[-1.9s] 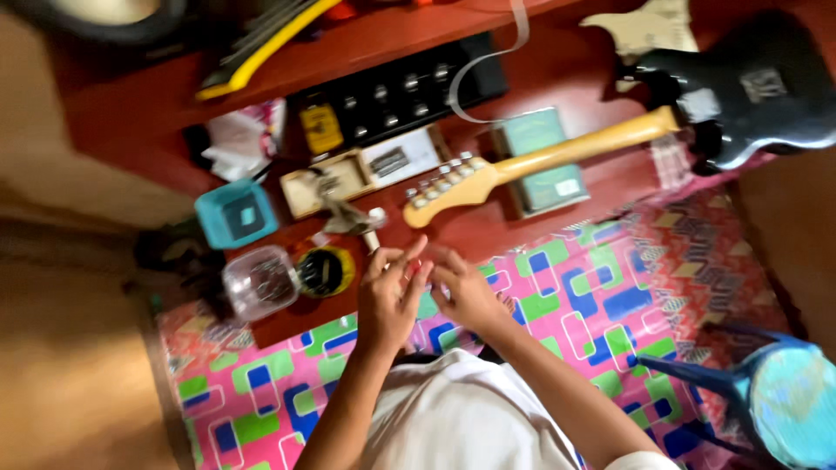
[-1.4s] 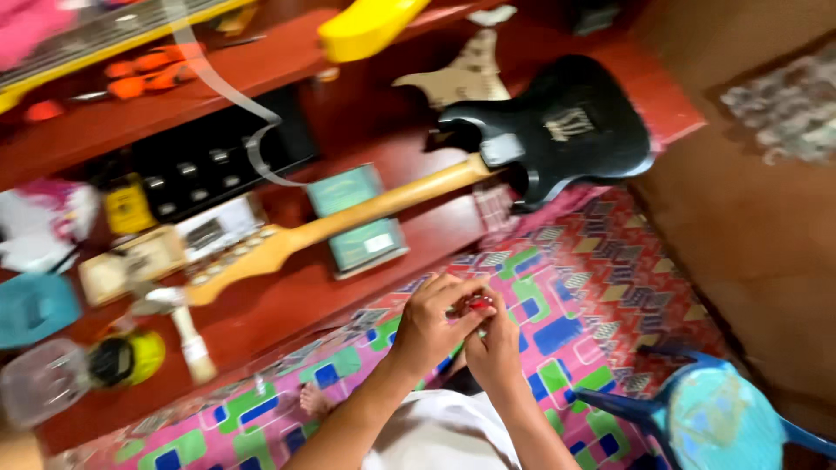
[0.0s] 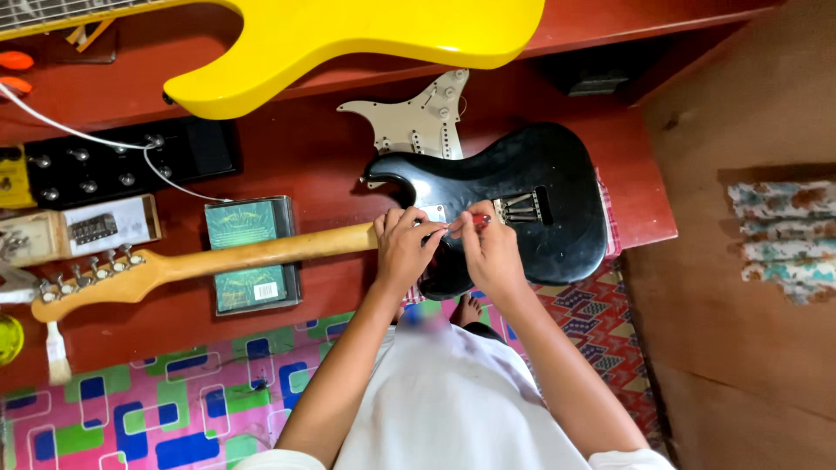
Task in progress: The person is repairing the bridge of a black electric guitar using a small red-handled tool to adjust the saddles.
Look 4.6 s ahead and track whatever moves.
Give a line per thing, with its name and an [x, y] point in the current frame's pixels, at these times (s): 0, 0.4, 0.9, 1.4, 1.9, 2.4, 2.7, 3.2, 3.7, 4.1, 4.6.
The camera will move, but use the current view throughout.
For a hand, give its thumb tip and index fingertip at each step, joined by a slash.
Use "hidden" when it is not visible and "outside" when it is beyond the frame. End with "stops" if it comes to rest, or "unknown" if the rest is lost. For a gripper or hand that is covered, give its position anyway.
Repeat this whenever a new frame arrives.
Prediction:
small red-handled screwdriver: [470, 222] [470, 218] [470, 211] [455, 215] [443, 227] [453, 206] [459, 203] [456, 209] [453, 217] [470, 218] [473, 223]
left hand: [442, 234]/[443, 230] [492, 215]/[500, 194] [487, 208]/[480, 203] [475, 221]/[453, 217] [464, 232]/[447, 226] [470, 209]/[455, 206] [477, 206]/[459, 207] [531, 217]/[547, 186] [460, 220]/[462, 185] [469, 214]/[472, 180] [469, 223]/[467, 196]
right hand: [466, 214]/[459, 222] [470, 222]/[465, 221] [472, 218]/[476, 200] [517, 215]/[516, 205] [492, 232]/[479, 230] [495, 224]/[494, 193] [468, 228]/[467, 207] [463, 222]/[462, 216] [455, 225]/[458, 219] [486, 222]/[503, 147] [521, 235]/[493, 202]

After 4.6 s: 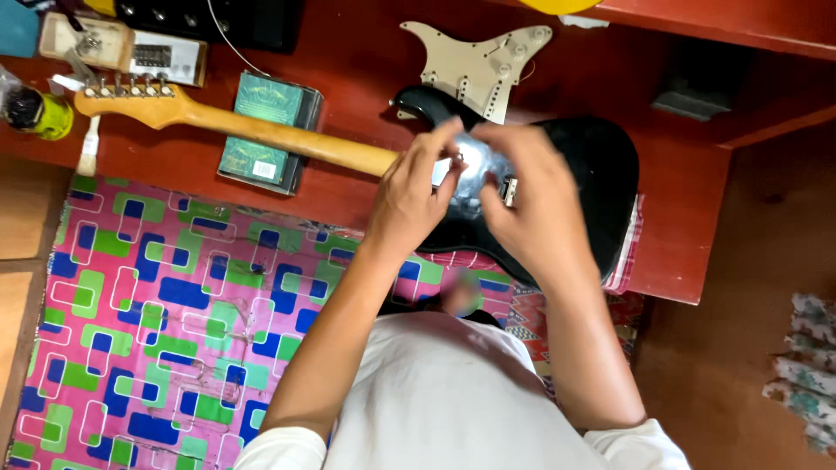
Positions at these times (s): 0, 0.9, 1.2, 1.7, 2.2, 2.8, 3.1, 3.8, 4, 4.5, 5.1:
left hand: [457, 162]/[458, 125] [468, 163]/[459, 110] [456, 153]/[447, 103] [474, 164]/[472, 144] [460, 159]/[469, 144] [458, 158]/[464, 141] [472, 163]/[466, 143] [464, 159]/[470, 144] [470, 157]/[457, 143] [465, 156]/[459, 141] [457, 159]/[457, 145]
right hand: [492, 186]/[475, 136] [451, 161]/[495, 114] [451, 155]/[497, 101] [455, 168]/[465, 158] [450, 163]/[467, 156] [455, 169]/[491, 123] [460, 163]/[467, 159] [456, 163]/[474, 138] [453, 164]/[462, 151] [453, 167]/[475, 144] [452, 167]/[461, 146]

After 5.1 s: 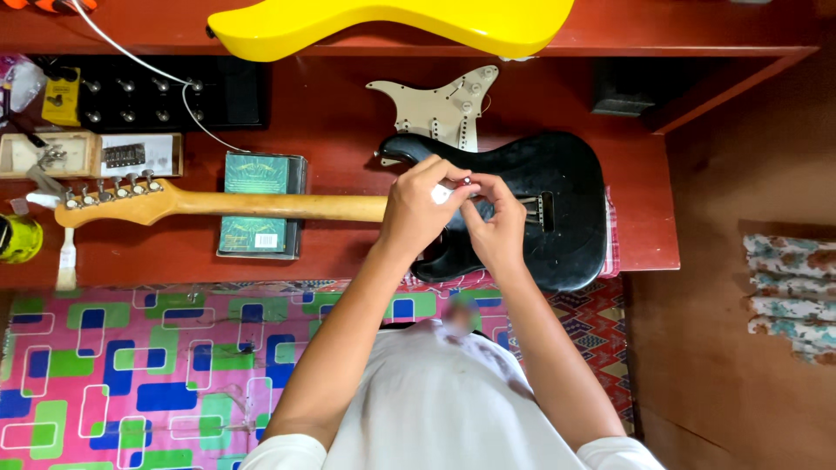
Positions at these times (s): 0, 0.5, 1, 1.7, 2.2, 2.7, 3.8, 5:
left hand: [469, 190]/[468, 178] [463, 193]/[465, 178] [471, 187]/[449, 181] [471, 192]/[473, 174] [482, 181]/[473, 142] [481, 198]/[473, 186] [480, 188]/[469, 178] [488, 188]/[467, 179]

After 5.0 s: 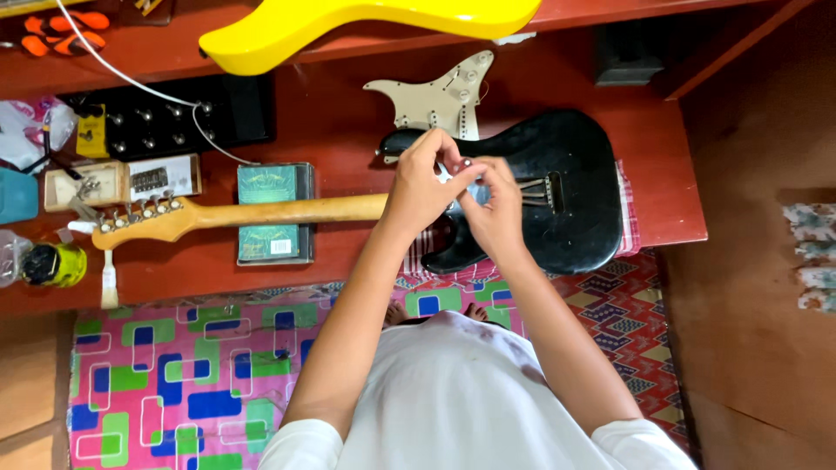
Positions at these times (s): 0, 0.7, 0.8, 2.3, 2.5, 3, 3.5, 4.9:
left hand: [480, 169]/[458, 162] [476, 166]/[462, 156] [481, 168]/[457, 163] [477, 167]/[463, 155] [486, 166]/[477, 143] [471, 158]/[479, 146] [473, 164]/[468, 150] [484, 166]/[465, 149]
right hand: [457, 183]/[461, 168] [461, 178]/[465, 162] [456, 180]/[464, 165] [459, 179]/[459, 161] [467, 170]/[472, 149] [459, 169]/[472, 149] [469, 176]/[472, 156] [464, 169]/[465, 154]

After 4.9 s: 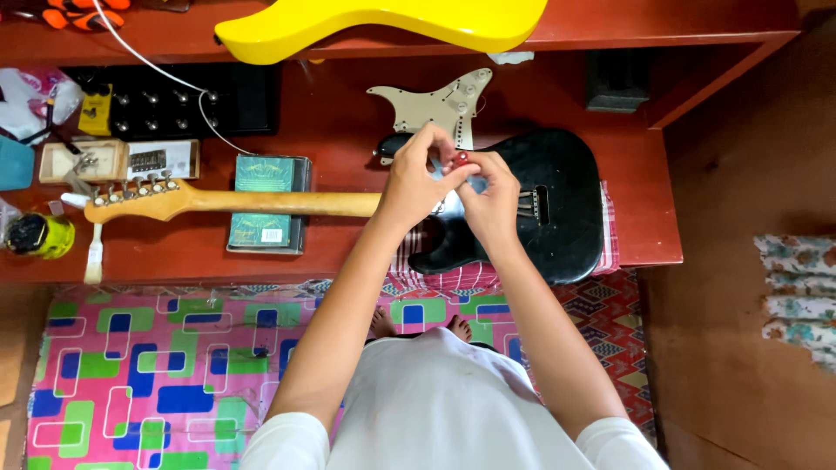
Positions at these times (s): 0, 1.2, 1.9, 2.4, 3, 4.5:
small red-handled screwdriver: [460, 159] [458, 170] [445, 172] [401, 198] [65, 223] outside
left hand: [471, 170]/[455, 153] [467, 179]/[454, 170] [453, 181]/[450, 169] [430, 188]/[432, 175] [88, 210]/[88, 201] outside
right hand: [454, 173]/[455, 158] [452, 181]/[453, 165] [437, 205]/[440, 201] [428, 193]/[431, 195] [118, 212]/[123, 224] outside

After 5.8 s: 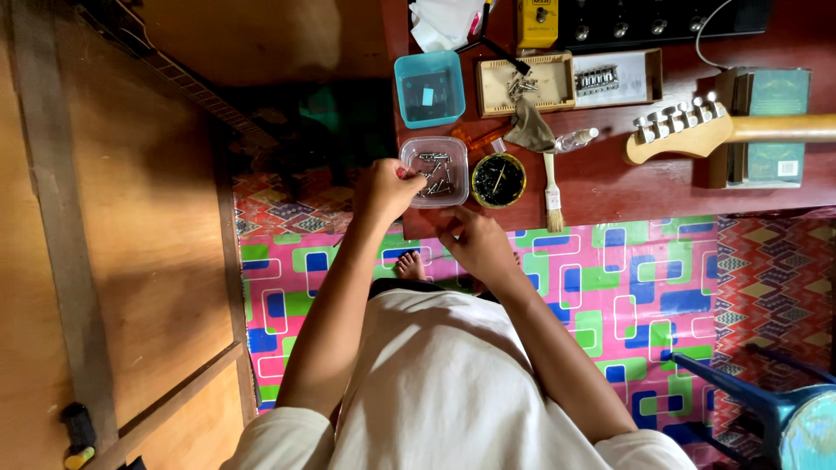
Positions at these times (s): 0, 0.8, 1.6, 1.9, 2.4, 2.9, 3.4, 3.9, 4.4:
small red-handled screwdriver: [402, 172] [404, 171] [411, 173] [416, 176] [405, 178] [393, 181] [516, 236] [796, 213] outside
left hand: [426, 180]/[419, 182] [426, 178]/[417, 178] [424, 180]/[413, 174] [424, 185]/[412, 176] [417, 182]/[420, 181] [408, 184]/[416, 184] [544, 224]/[536, 228] [827, 223]/outside outside
right hand: [438, 238]/[441, 224] [441, 237]/[439, 211] [452, 186]/[453, 190] [454, 190]/[459, 188] [463, 181]/[465, 184] [456, 253]/[458, 247] [492, 254]/[499, 258] [769, 224]/[772, 195] outside

